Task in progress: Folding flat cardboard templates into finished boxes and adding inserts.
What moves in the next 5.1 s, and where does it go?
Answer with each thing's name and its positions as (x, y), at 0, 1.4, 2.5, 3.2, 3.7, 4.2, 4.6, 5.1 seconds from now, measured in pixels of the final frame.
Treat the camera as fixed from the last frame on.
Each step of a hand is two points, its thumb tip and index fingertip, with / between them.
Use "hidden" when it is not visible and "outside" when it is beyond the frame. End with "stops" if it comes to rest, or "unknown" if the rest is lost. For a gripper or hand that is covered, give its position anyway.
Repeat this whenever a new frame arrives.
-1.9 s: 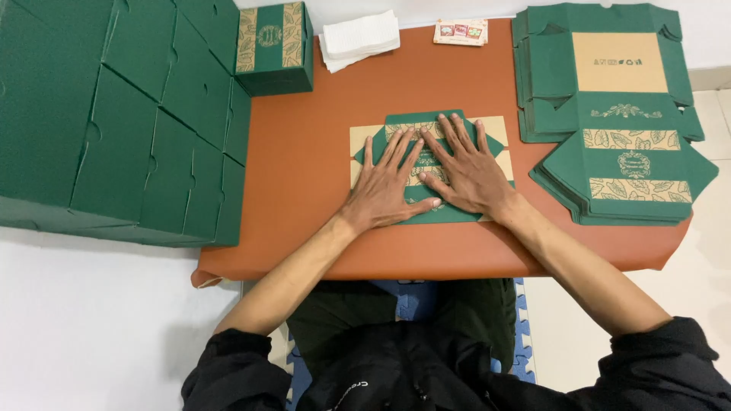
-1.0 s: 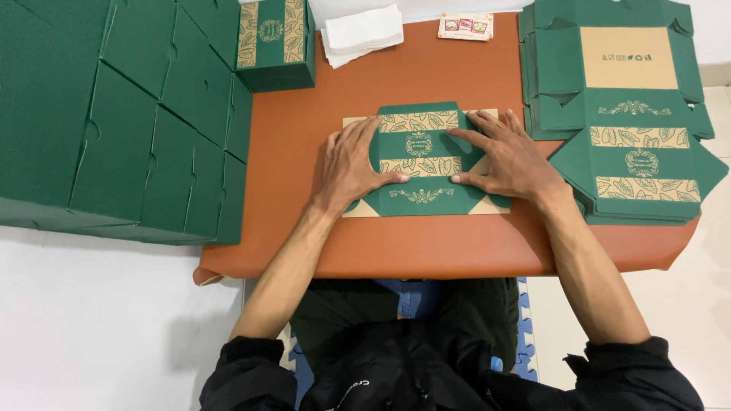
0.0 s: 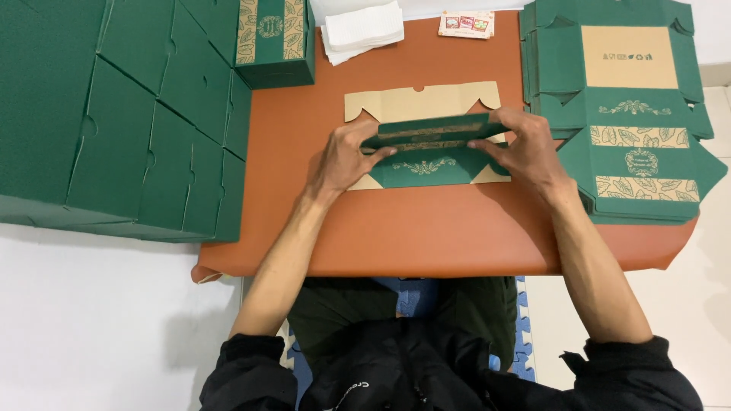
green and brown cardboard box template: (426, 139) (438, 168) (432, 179) (435, 167) stops
left hand: (392, 153)/(391, 130) (422, 199)/(436, 173) (392, 190)/(407, 150) (385, 147)/(402, 128) (419, 214)/(429, 181) (422, 217)/(430, 182) (420, 216)/(428, 181) (389, 193)/(387, 171)
right hand: (472, 143)/(474, 123) (456, 145)/(449, 135) (461, 220)/(468, 198) (450, 232)/(453, 215) (492, 249)/(508, 230) (457, 241)/(457, 237) (458, 245)/(458, 238) (454, 251)/(457, 243)

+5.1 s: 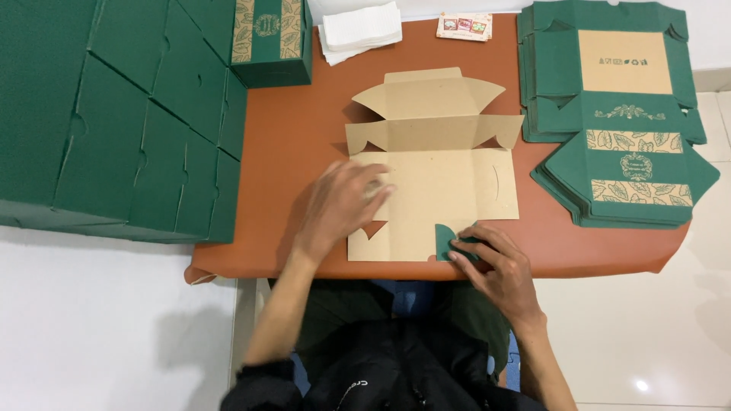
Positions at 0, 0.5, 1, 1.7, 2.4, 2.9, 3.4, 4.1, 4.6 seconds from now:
left hand: (387, 195)/(385, 174) (391, 263)/(361, 225) (436, 280)/(412, 235) (389, 245)/(383, 224) (420, 277)/(422, 244) (415, 276)/(419, 247) (419, 217)/(412, 207) (428, 226)/(427, 185) (428, 228)/(428, 186)
right hand: (453, 254)/(455, 247) (452, 253)/(453, 247) (444, 266)/(453, 246) (501, 236)/(510, 217) (449, 273)/(453, 242) (450, 278)/(451, 247) (456, 214)/(465, 206) (431, 222)/(439, 183) (431, 227)/(439, 184)

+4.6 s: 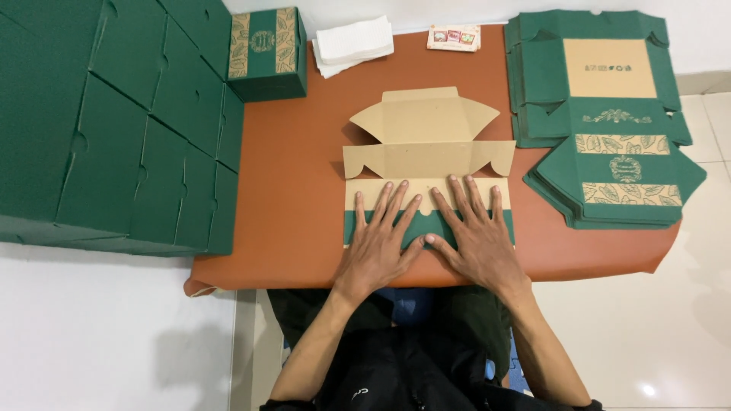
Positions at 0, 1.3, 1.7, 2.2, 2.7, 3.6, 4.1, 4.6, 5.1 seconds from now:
green and brown cardboard box template: (427, 170) (429, 188) (425, 186) (426, 186) (426, 186) (425, 184) (428, 182) (431, 199) (439, 169)
left hand: (422, 236)/(421, 195) (425, 251)/(428, 226) (419, 250)/(428, 227) (375, 200)/(378, 173) (376, 186)/(368, 153) (437, 234)/(412, 194) (439, 238)/(411, 192) (380, 226)/(390, 192) (365, 164)/(369, 134)
right hand: (425, 235)/(432, 192) (508, 159)/(498, 141) (449, 221)/(442, 187) (455, 221)/(446, 189) (455, 220)/(446, 189) (453, 222)/(445, 190) (454, 222)/(450, 191) (491, 172)/(503, 133) (531, 185)/(536, 152)

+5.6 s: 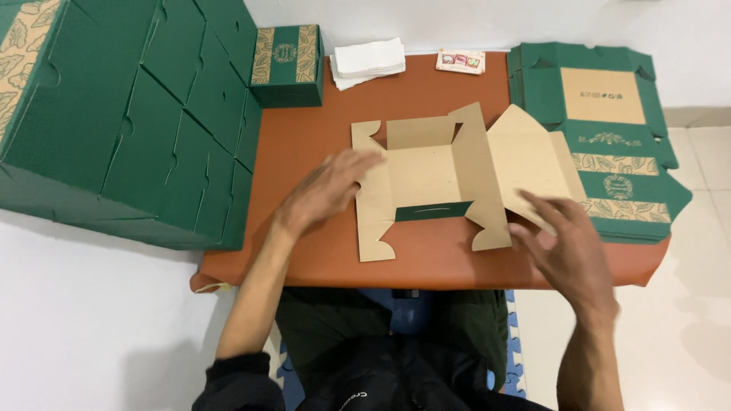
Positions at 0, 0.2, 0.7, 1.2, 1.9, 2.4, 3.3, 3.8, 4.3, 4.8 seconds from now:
green and brown cardboard box template: (451, 174) (446, 176) (448, 162) stops
left hand: (354, 192)/(382, 157) (351, 273)/(374, 219) (375, 210)/(376, 207) (408, 194)/(413, 187) (418, 202)/(410, 194) (416, 206)/(421, 186) stops
right hand: (506, 234)/(519, 193) (443, 232)/(440, 197) (438, 200)/(435, 196) (435, 203)/(433, 197) (432, 204)/(434, 200) (455, 212)/(446, 188) (467, 201)/(469, 189) (455, 204)/(461, 195) (456, 199)/(465, 196) (447, 214)/(449, 204)

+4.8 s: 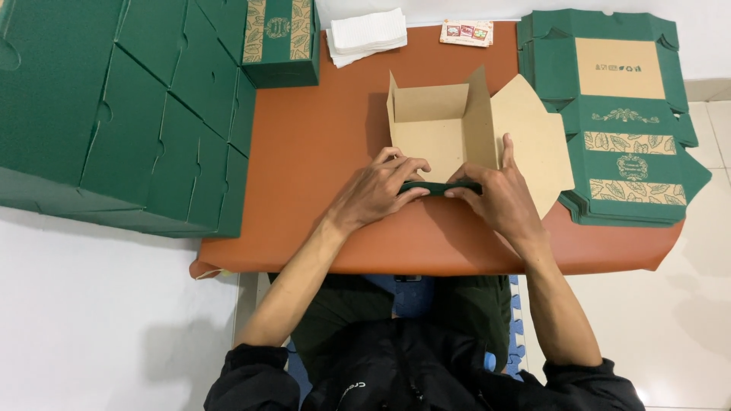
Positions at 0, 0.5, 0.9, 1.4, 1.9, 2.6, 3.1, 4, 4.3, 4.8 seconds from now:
green and brown cardboard box template: (457, 137) (457, 137) (454, 137) (456, 139) (444, 141) (419, 178) (411, 142) (411, 133) stops
left hand: (422, 190)/(427, 169) (423, 189)/(427, 168) (421, 190)/(427, 168) (421, 190)/(429, 164) (422, 207)/(429, 166) (387, 230)/(421, 212) (426, 181)/(431, 170) (425, 179)/(438, 119) stops
right hand: (455, 196)/(458, 186) (451, 200)/(446, 183) (449, 197)/(453, 186) (447, 196)/(449, 184) (439, 201)/(439, 189) (480, 150)/(466, 143) (496, 209)/(466, 195) (453, 146)/(471, 148) (437, 161)/(449, 149) (449, 173)/(461, 168)

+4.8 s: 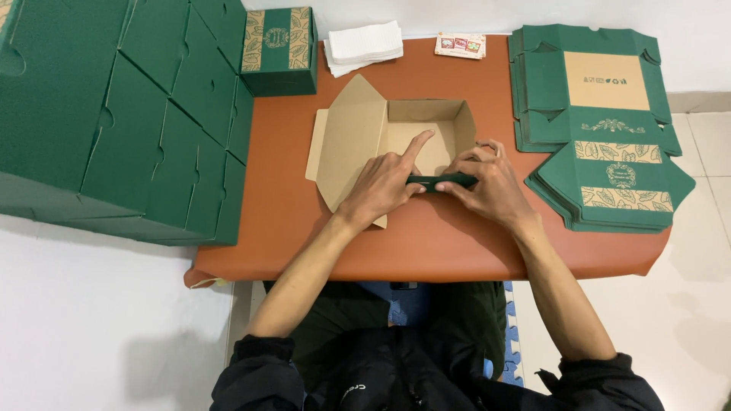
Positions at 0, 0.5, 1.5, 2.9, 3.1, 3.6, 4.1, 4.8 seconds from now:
green and brown cardboard box template: (403, 146) (403, 146) (401, 145) (409, 140) (420, 149) (435, 174) stops
left hand: (417, 191)/(428, 133) (416, 190)/(428, 133) (405, 182)/(396, 182) (415, 180)/(413, 184) (412, 190)/(407, 194) (382, 178)/(391, 188) (357, 119)/(378, 123) (348, 118)/(373, 117)
right hand: (441, 185)/(453, 180) (430, 190)/(443, 182) (429, 180)/(441, 174) (426, 186)/(429, 176) (446, 211)/(439, 179) (499, 110)/(499, 103) (480, 60)/(469, 33) (489, 69)/(479, 51)

